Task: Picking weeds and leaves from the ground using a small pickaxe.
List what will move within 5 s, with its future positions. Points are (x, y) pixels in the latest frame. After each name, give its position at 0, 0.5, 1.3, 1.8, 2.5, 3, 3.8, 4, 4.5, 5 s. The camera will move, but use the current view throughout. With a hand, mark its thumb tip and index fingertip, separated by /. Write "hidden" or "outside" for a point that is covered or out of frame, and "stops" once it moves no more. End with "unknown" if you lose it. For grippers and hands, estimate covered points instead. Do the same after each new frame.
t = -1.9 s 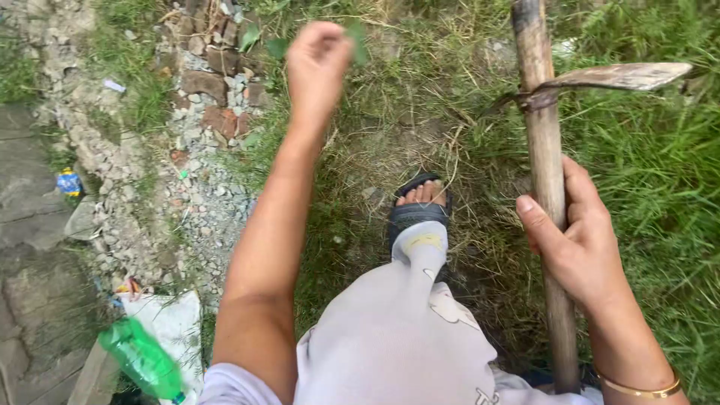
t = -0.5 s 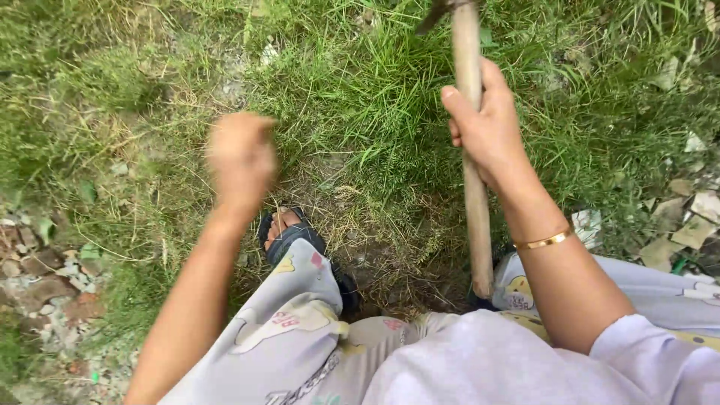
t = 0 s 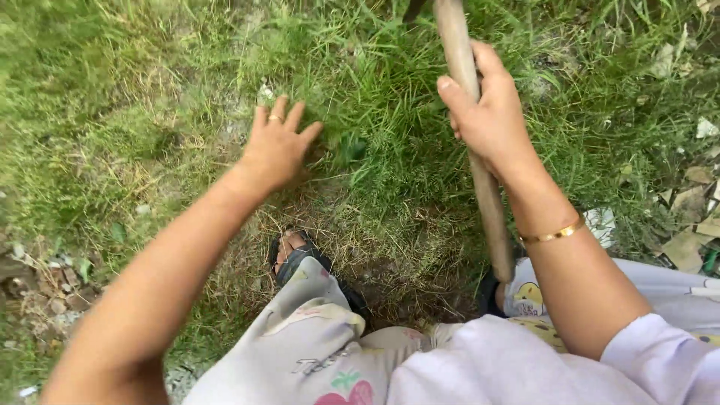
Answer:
small pickaxe with wooden handle: (470, 101) (503, 105) (475, 131) (502, 110) (477, 117) (457, 121) (452, 130) (452, 129) (460, 124) (483, 86)
left hand: (311, 181)/(320, 120) (439, 136)/(451, 103) (430, 126)/(427, 113) (402, 114)/(392, 85) (427, 116)/(430, 105) (428, 142)/(422, 129) (434, 140)/(430, 121) (432, 150)/(426, 127) (431, 123)/(418, 100) (418, 69)/(419, 57)
right hand: (438, 83)/(451, 47) (486, 87)/(491, 77) (459, 112)/(463, 105) (483, 94)/(488, 89) (461, 108)/(475, 94) (441, 117)/(452, 98) (437, 127)/(443, 110) (435, 126)/(444, 107) (443, 118)/(449, 104) (465, 78)/(471, 67)

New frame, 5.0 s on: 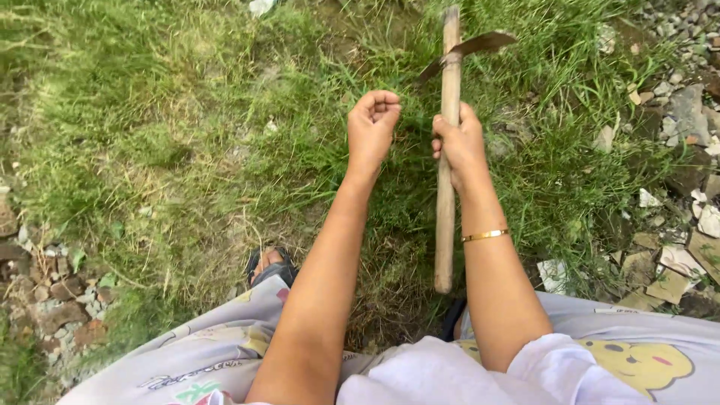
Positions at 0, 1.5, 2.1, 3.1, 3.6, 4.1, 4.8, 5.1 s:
small pickaxe with wooden handle: (450, 126) (369, 146) (312, 208) (466, 187) (395, 180) (408, 178) (399, 195) (384, 194)
pointed green leaf: hidden (299, 120) (126, 289) hidden hidden hidden hidden hidden
left hand: (397, 110)/(397, 101) (279, 119)/(274, 103) (121, 300)/(116, 292) (149, 308)/(143, 302) (171, 250)/(173, 258) (400, 322)/(413, 293) (337, 209)/(326, 183) (362, 236)/(362, 225)
right hand: (434, 118)/(440, 111) (350, 147)/(351, 130) (309, 227)/(307, 212) (446, 177)/(455, 156) (380, 180)/(386, 156) (393, 184)/(395, 167) (383, 200)/(386, 178) (369, 196)/(371, 173)

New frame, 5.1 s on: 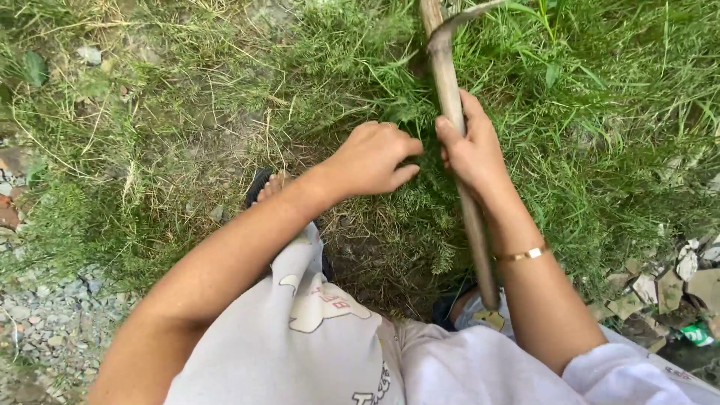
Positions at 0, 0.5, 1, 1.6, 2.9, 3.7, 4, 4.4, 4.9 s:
small pickaxe with wooden handle: (453, 121) (443, 115) (441, 107) (436, 111) (449, 113) (431, 110) (369, 118) (348, 141) (498, 101)
broad green leaf: hidden hidden hidden hidden hidden (288, 78) (140, 51) outside outside
left hand: (410, 164)/(411, 150) (393, 146)/(386, 131) (391, 155)/(393, 127) (394, 151)/(396, 126) (397, 141)/(397, 101) (289, 80)/(285, 74) (128, 62)/(118, 44) outside (403, 38)/(411, 20)
right hand: (436, 117)/(446, 87) (429, 117)/(447, 81) (424, 105)/(437, 72) (421, 107)/(442, 64) (435, 112)/(451, 71) (414, 119)/(417, 91) (362, 131)/(350, 102) (341, 155)/(327, 120) (472, 79)/(477, 68)

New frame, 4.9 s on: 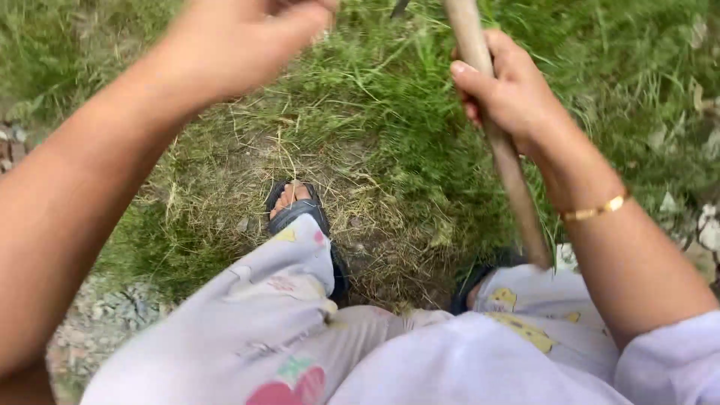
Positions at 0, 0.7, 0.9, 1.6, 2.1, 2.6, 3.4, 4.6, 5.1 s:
small pickaxe with wooden handle: (484, 90) (468, 99) (467, 102) (473, 111) (469, 117) (467, 119) (465, 123) (426, 98) (374, 135)
small green leaf: hidden hidden hidden hidden hidden hidden hidden outside (82, 135)
left hand: (371, 45)/(381, 33) (422, 121)/(409, 76) (418, 112)/(407, 84) (422, 121)/(413, 103) (426, 117)/(416, 98) (425, 124)/(408, 92) (422, 106)/(411, 95) outside (60, 133)/(65, 124)
right hand: (455, 75)/(460, 66) (459, 109)/(466, 92) (461, 115)/(466, 100) (463, 117)/(470, 103) (459, 121)/(468, 108) (456, 121)/(465, 106) (454, 123)/(464, 105) (405, 94)/(406, 69) (355, 142)/(352, 128)

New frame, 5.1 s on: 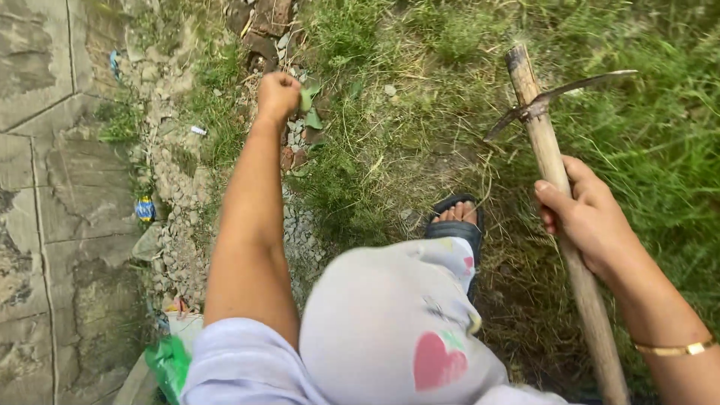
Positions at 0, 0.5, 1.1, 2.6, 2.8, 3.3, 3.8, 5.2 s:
small pickaxe with wooden handle: (556, 186) (556, 172) outside (613, 240) (588, 230) (588, 218) (568, 215) (561, 210)
left hand: (295, 93)/(301, 88) (302, 136)/(285, 116) unknown
right hand: (534, 184)/(534, 170) (537, 176)/(541, 155) outside (590, 244)/(602, 227) (574, 229)/(595, 209) (571, 223)/(586, 201) (553, 223)/(571, 199) (549, 220)/(572, 189)

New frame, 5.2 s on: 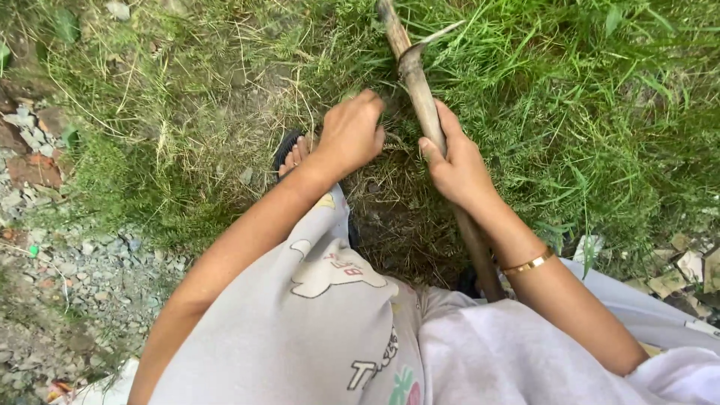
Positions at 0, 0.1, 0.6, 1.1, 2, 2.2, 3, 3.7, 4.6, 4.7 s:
small pickaxe with wooden handle: (431, 129) (432, 133) (431, 136) (443, 131) (403, 134) (450, 99) (479, 42) (442, 69) (505, 90) (466, 102)
pale green leaf: hidden hidden hidden (378, 73) outside outside stops
left hand: (374, 133)/(378, 114) (376, 132)/(380, 114) (375, 134)/(379, 109) (358, 84)/(357, 68) (77, 146)/(77, 147) (51, 116)/(48, 102) (13, 77)/(20, 84) (84, 66)/(57, 51) (331, 92)/(316, 84) (328, 78)/(315, 62)
right hand: (422, 145)/(435, 100) (422, 147)/(436, 103) (418, 145)/(433, 100) (429, 147)/(440, 99) (392, 161)/(388, 103) (432, 118)/(449, 58) (454, 52)/outside (423, 77)/(439, 22) (474, 82)/(486, 27) (445, 106)/(454, 55)

